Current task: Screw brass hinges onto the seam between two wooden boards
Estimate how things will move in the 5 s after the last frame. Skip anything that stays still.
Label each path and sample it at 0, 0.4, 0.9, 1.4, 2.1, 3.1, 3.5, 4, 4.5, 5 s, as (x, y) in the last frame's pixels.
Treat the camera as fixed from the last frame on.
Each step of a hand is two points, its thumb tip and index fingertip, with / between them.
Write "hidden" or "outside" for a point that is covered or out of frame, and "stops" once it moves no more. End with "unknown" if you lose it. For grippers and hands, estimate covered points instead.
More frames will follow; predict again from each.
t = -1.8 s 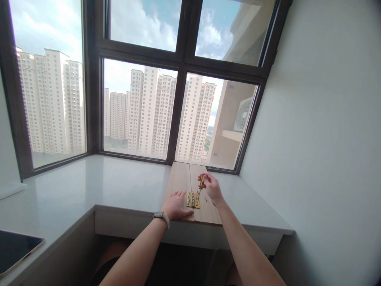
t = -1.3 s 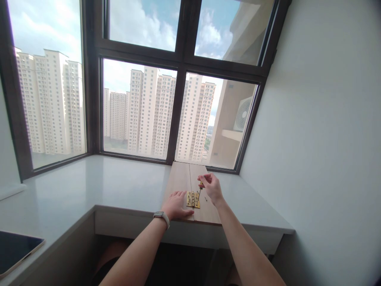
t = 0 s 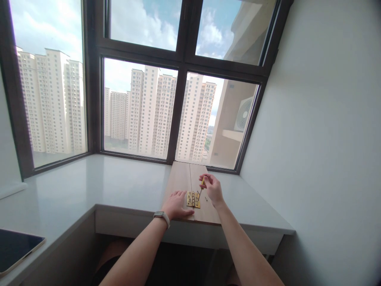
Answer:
yellow and black screwdriver: (202, 188) (201, 188) (202, 188) (202, 188) (201, 188) (201, 188) (201, 188) (201, 188) (200, 187) (213, 188)
right hand: (204, 175)/(203, 176) (201, 177)/(204, 178) (204, 175)/(202, 176) (201, 176)/(204, 178) (202, 175)/(203, 178) (202, 176)/(203, 177) (203, 176)/(201, 178) (201, 177)/(204, 179) (198, 179)/(199, 179) (212, 178)/(213, 181)

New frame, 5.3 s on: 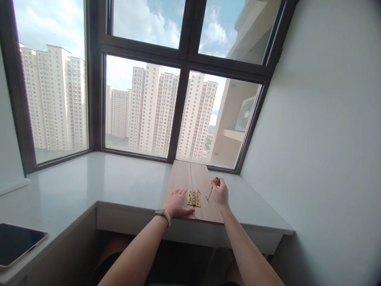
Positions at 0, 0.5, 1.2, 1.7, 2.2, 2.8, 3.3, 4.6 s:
yellow and black screwdriver: (214, 188) (213, 182) (199, 180) (200, 180) (200, 179) (196, 182) (195, 183) (191, 182)
small screw: (207, 199) (205, 195) (191, 192) (191, 192) (191, 192) (191, 196) (192, 196) (189, 199)
left hand: (195, 211)/(189, 190) (195, 211)/(190, 190) (193, 209)/(195, 193) (193, 207)/(196, 192) (192, 208)/(196, 192) (188, 207)/(196, 198) (188, 206)/(195, 201) (185, 201)/(188, 197)
right hand: (213, 179)/(214, 182) (213, 174)/(214, 176) (199, 172)/(200, 173) (201, 172)/(202, 174) (202, 171)/(201, 171) (196, 174)/(196, 171) (195, 175)/(195, 172) (192, 177)/(188, 171)

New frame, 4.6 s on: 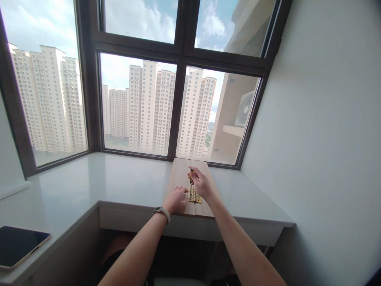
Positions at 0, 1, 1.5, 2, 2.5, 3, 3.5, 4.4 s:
right hand: (192, 174)/(188, 168) (192, 174)/(190, 170) (192, 174)/(190, 170) (192, 174)/(190, 170) (191, 174)/(191, 171) stops

